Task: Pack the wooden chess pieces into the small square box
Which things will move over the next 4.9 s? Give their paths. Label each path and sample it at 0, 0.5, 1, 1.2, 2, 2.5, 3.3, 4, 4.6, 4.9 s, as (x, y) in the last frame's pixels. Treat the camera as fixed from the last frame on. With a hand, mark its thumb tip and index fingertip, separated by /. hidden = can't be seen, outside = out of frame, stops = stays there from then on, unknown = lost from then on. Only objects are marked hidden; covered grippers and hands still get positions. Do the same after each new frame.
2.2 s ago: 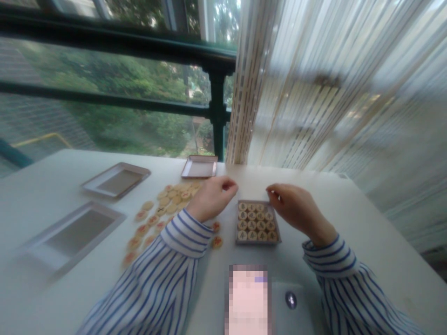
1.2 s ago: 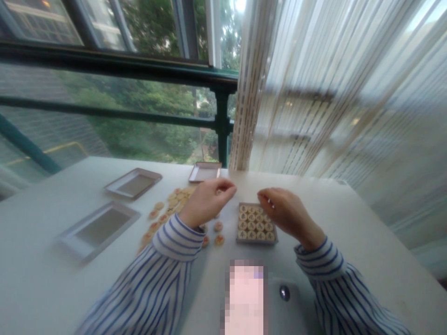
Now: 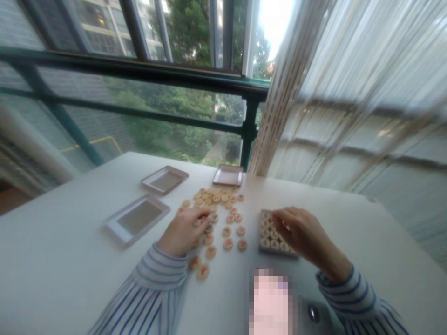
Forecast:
round wooden chess piece: (214, 218) (214, 218) (214, 218) (214, 218) (214, 223) (221, 223) (248, 220) (275, 204) (276, 207) (278, 207)
left hand: (211, 220)/(213, 216) (206, 230)/(212, 223) (208, 231)/(213, 224) (209, 230)/(214, 223) (212, 227)/(215, 212) (218, 229)/(219, 213) (245, 225)/(249, 208) (274, 209)/(279, 192) (278, 211)/(283, 198) (280, 212)/(283, 201)
right hand: (275, 220)/(274, 223) (266, 228)/(266, 231) (246, 230)/(249, 234) (241, 231)/(245, 236) (244, 232)/(245, 236) (254, 232)/(252, 231) (275, 224)/(270, 221) (289, 209)/(286, 212) (285, 209)/(279, 208) (284, 209)/(280, 207)

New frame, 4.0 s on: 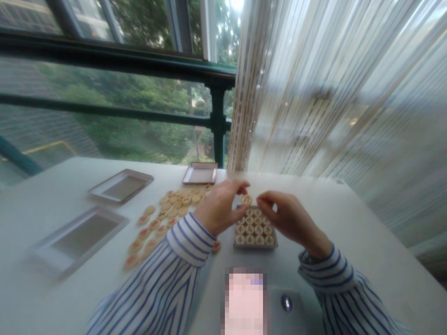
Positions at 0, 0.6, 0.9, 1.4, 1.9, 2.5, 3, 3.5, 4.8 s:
round wooden chess piece: (247, 200) (249, 203) (251, 203) (255, 201) (254, 203) (256, 205) (263, 204) (265, 206) (267, 212)
left hand: (245, 206)/(249, 187) (250, 207)/(254, 193) (252, 208)/(255, 196) (253, 203)/(254, 200) (253, 202)/(254, 201) (254, 205)/(256, 203) (248, 201)/(249, 199) (245, 201)/(245, 201) (242, 204)/(240, 203)
right hand: (260, 204)/(258, 208) (257, 204)/(252, 204) (256, 205)/(252, 202) (259, 203)/(255, 201) (257, 211)/(253, 203) (258, 211)/(256, 205) (264, 209)/(263, 206) (267, 210)/(266, 209) (269, 216)/(269, 214)

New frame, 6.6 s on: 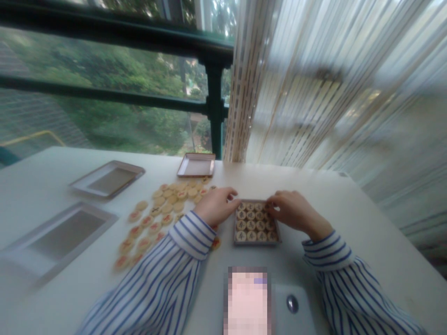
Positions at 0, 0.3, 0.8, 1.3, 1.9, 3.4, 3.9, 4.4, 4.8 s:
right hand: (271, 209)/(271, 209) (270, 208)/(267, 209) (272, 208)/(268, 211) (271, 208)/(269, 211) (266, 208)/(263, 209) (255, 209)/(251, 207) (256, 209)/(253, 209) (274, 202)/(275, 208) (274, 204)/(275, 210)

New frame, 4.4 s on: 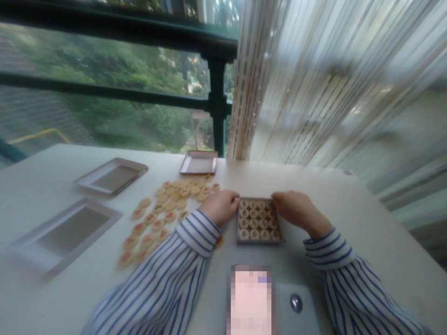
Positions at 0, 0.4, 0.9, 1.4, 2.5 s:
round wooden chess piece: (268, 206) (268, 206) (268, 209) (268, 210) (274, 213)
small square box of chess pieces: (259, 221) (259, 221) (259, 224) (259, 226) (262, 230)
left hand: (240, 202)/(241, 202) (241, 202)/(241, 203) (239, 202)/(241, 207) (240, 203)/(240, 208) (222, 186)/(224, 181)
right hand: (277, 201)/(279, 206) (277, 202)/(278, 208) (278, 204)/(279, 210) (278, 205)/(279, 211) (277, 192)/(270, 187)

